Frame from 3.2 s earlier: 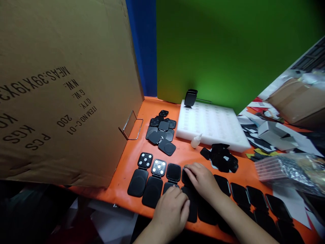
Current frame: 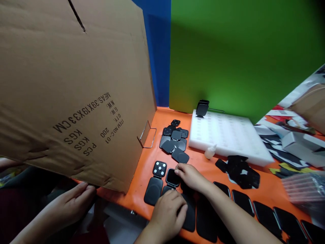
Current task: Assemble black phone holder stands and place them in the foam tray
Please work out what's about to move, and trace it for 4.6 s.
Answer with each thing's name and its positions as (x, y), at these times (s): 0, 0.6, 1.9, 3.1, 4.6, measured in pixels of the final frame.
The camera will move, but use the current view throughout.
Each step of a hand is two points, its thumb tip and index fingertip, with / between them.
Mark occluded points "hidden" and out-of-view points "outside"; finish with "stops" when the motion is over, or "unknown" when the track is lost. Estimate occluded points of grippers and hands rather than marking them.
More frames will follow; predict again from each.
black folding phone stand: (156, 183) (156, 183) (156, 179) (216, 231) (224, 232)
black square cover pad: hidden hidden (244, 178) (225, 218) (232, 222)
left hand: (184, 206)/(187, 208) (183, 206)/(186, 208) (171, 199)/(173, 190) outside/(223, 212) (239, 238)/(229, 213)
right hand: (177, 171)/(177, 175) (176, 171)/(176, 173) (245, 181)/(248, 174) (239, 218)/(240, 232) (243, 222)/(253, 240)

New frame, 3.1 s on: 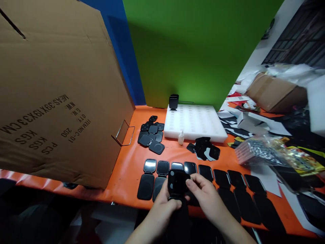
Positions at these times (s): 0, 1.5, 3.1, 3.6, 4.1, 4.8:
black folding phone stand: (178, 197) (186, 196) (168, 187) (180, 181) (153, 143) (165, 101)
black folding phone stand: (206, 174) (206, 174) (206, 174) (215, 172) (226, 170) (171, 102)
black square cover pad: (179, 183) (186, 185) hidden hidden hidden hidden
left hand: (179, 206)/(181, 181) (189, 194)/(187, 181) (179, 200)/(182, 198) (184, 186)/(188, 181) (154, 151)/(152, 150) (162, 97)/(163, 97)
right hand: (187, 180)/(189, 190) (192, 183)/(199, 193) (199, 218)/(194, 210) unknown

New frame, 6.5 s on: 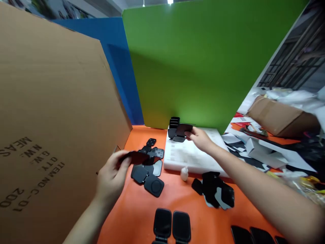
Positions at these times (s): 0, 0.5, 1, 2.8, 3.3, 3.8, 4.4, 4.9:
black folding phone stand: (135, 158) (169, 130) (174, 135) (171, 144) hidden hidden hidden hidden
black folding phone stand: (162, 229) (162, 229) (162, 229) hidden (156, 151) (175, 148) stops
black folding phone stand: (181, 230) (181, 230) (181, 230) (192, 157) (173, 142) (174, 137) hidden hidden
black folding phone stand: (242, 236) (242, 236) (242, 236) (242, 236) (242, 236) (242, 236) outside outside
left hand: (130, 159)/(129, 155) (165, 126)/(168, 124) (172, 130)/(176, 128) unknown
right hand: (187, 133)/(184, 132) (177, 137)/(176, 139) (188, 137)/(186, 137) (195, 163)/(188, 159) (176, 146)/(173, 145) (199, 150)/(195, 148) outside outside

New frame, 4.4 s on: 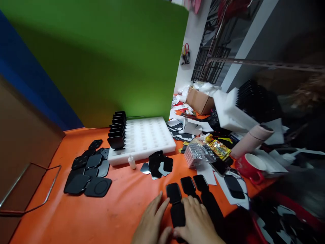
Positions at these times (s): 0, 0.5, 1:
black folding phone stand: (176, 204) (167, 214) (172, 196)
left hand: (164, 228)/(167, 202) (164, 214)/(164, 217) (182, 200)/(169, 177)
right hand: (180, 232)/(182, 201) (178, 221)/(172, 202) (198, 193)/(189, 191)

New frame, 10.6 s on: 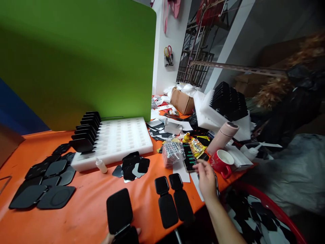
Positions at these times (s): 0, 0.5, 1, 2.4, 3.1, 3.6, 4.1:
black folding phone stand: hidden (133, 224) (120, 236) (124, 226) (122, 227) (121, 218) (121, 218)
black utility knife: hidden hidden hidden hidden hidden outside (154, 217)
right hand: (199, 164)/(197, 160) (174, 184)/(170, 181) (120, 209)/(118, 209) (122, 209)/(125, 201) (121, 209)/(126, 198) outside (159, 213)/(145, 222)

